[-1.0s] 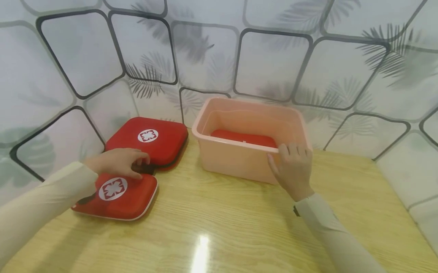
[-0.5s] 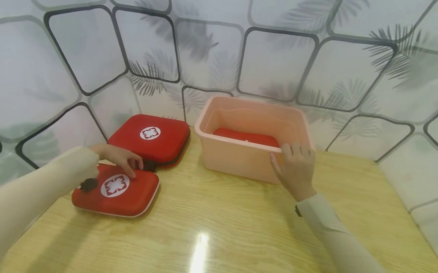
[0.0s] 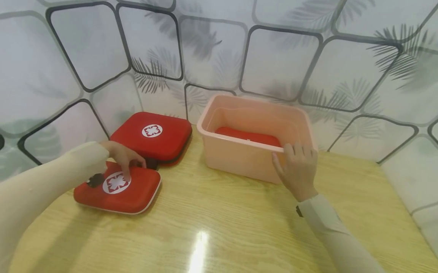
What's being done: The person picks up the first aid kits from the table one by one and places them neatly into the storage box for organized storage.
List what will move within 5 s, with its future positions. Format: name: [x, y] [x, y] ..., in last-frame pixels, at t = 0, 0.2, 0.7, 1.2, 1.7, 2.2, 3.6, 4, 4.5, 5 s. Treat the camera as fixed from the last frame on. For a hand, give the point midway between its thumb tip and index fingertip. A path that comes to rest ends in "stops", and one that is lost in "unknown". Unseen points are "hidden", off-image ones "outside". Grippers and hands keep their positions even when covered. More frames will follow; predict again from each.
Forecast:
small red first aid kit with white trim: [118, 187] [118, 189] [128, 200] [131, 201] [135, 201] [145, 196] [162, 169] [170, 140] [186, 123] [197, 116]
left hand: [138, 176] [139, 177] [148, 184] [151, 184] [151, 184] [155, 179] [171, 152] [180, 125] [195, 109] [209, 101]

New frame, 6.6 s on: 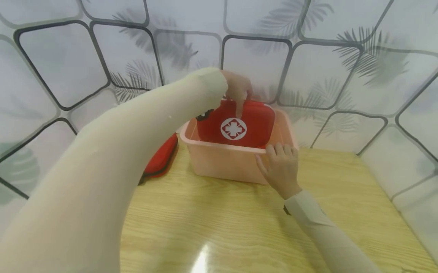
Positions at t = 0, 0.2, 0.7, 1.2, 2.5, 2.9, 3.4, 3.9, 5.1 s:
small red first aid kit with white trim: [235, 126] [235, 127] [239, 130] [245, 138] stops
large red first aid kit with black handle: [162, 157] [162, 157] [162, 157] [162, 157] [162, 157] [162, 157] [162, 157] [135, 149] [141, 155]
left hand: [246, 112] [245, 113] [252, 110] [250, 107] [173, 109] [140, 129] [121, 143] [118, 146] [111, 147]

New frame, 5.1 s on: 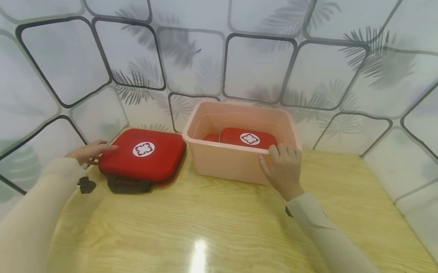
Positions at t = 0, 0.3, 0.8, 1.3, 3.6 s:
large red first aid kit with black handle: [143, 155] [143, 155] [143, 154] [142, 155] [114, 99]
left hand: [112, 146] [115, 147] [115, 149] [117, 149] [81, 100]
right hand: [266, 154] [266, 153] [210, 153] [173, 161] [157, 99]

